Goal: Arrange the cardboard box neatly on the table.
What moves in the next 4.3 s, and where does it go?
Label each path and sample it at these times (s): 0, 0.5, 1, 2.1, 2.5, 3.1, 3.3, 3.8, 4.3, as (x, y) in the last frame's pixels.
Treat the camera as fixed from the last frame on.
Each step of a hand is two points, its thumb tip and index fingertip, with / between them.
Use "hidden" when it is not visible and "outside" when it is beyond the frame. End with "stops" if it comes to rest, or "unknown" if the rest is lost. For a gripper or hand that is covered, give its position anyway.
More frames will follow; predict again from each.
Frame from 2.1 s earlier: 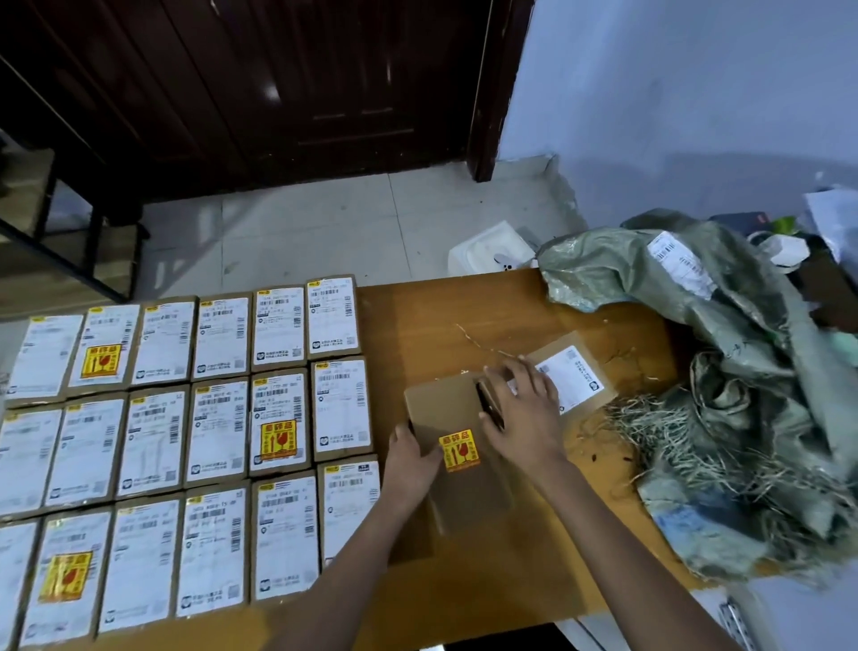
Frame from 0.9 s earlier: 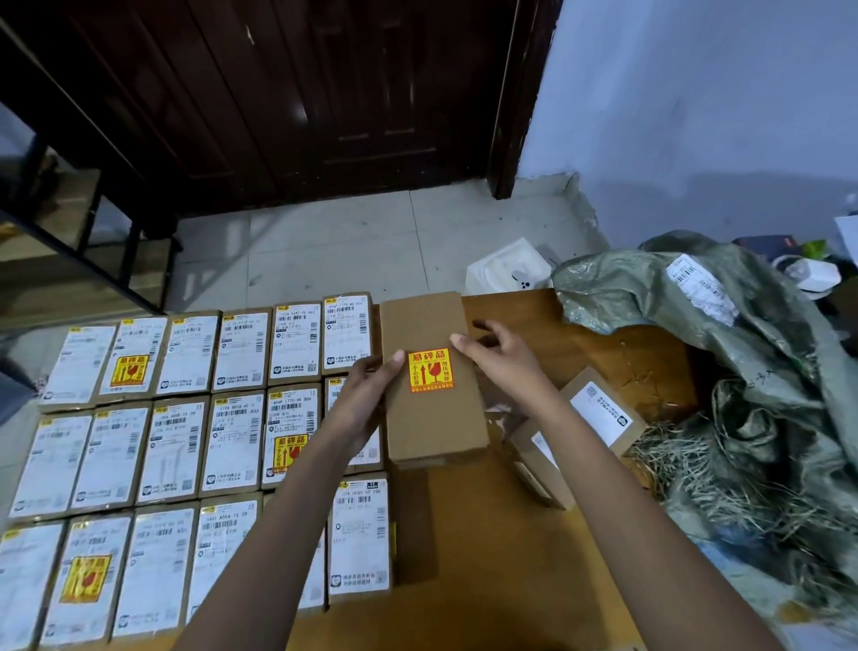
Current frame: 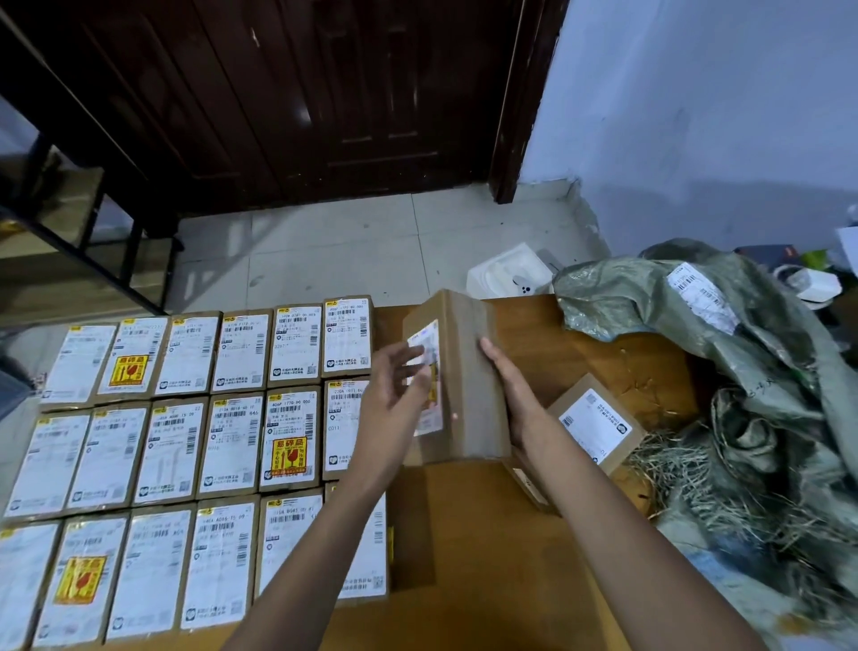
large cardboard box with yellow fragile stickers: (454, 380) (434, 391) (437, 366) (404, 341) stops
large cardboard box with white label: (587, 432) (587, 432) (587, 432) (587, 432) (587, 432) (574, 439) (581, 441) (580, 436) (538, 405)
left hand: (428, 369)/(416, 346) (415, 387)/(407, 384) (406, 366)/(380, 355) (366, 373)/(364, 347) (370, 371)/(370, 347) (520, 419)/(513, 394) (540, 426)/(528, 397) (544, 437)/(536, 417) (503, 424)/(490, 398)
right hand: (477, 341)/(451, 356) (469, 362)/(439, 374) (460, 382)/(468, 368) (422, 358)/(439, 346) (425, 360)/(457, 340) (550, 428)/(576, 403) (582, 446)/(627, 432) (580, 439)/(602, 446) (543, 411)/(568, 389)

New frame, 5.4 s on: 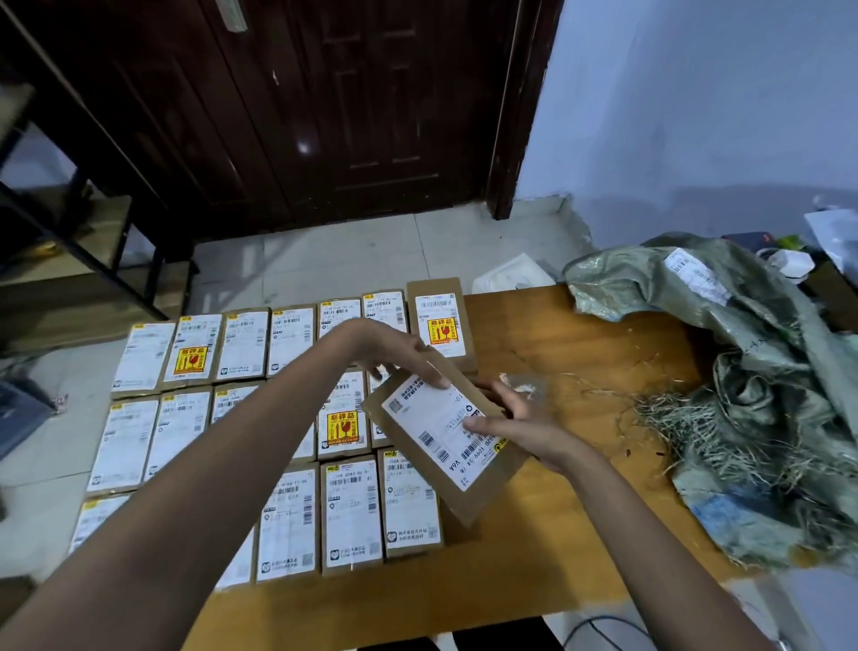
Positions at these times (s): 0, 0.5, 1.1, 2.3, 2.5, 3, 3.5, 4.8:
large cardboard box with white label: (446, 432) (441, 425) (428, 367) (489, 432) (498, 456) (469, 431) (467, 429) (448, 427)
left hand: (448, 387)/(429, 369) (429, 388)/(417, 368) (401, 383)/(405, 405) (455, 421)/(436, 410) (426, 426)/(408, 409) (407, 456)/(415, 421) (365, 441)/(370, 414) (131, 474)/(107, 462)
right hand: (460, 423)/(461, 380) (486, 398)/(483, 370) (481, 398)/(502, 378) (509, 440)/(513, 408) (516, 461)/(520, 434) (486, 431)/(502, 420) (483, 427)/(492, 423) (455, 403)/(498, 395)

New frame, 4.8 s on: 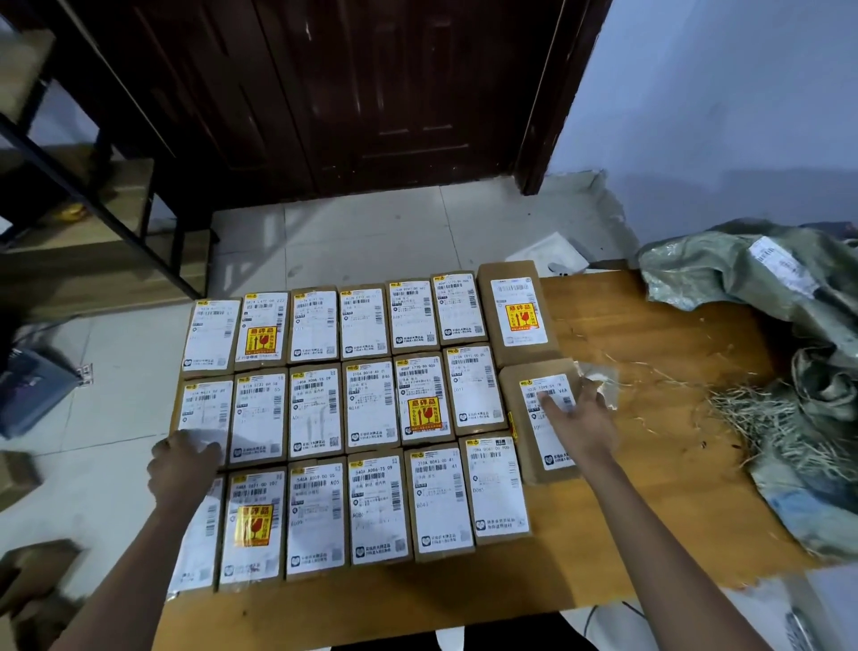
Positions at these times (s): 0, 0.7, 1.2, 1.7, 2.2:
left hand: (212, 457)/(185, 444) (197, 378)/(172, 367) (222, 367)/(198, 354) (288, 318)/(282, 297) (294, 340)/(279, 326)
right hand: (542, 393)/(582, 385) (517, 329)/(547, 302) (499, 328)/(534, 299) (480, 286)/(507, 256) (429, 305)/(440, 265)

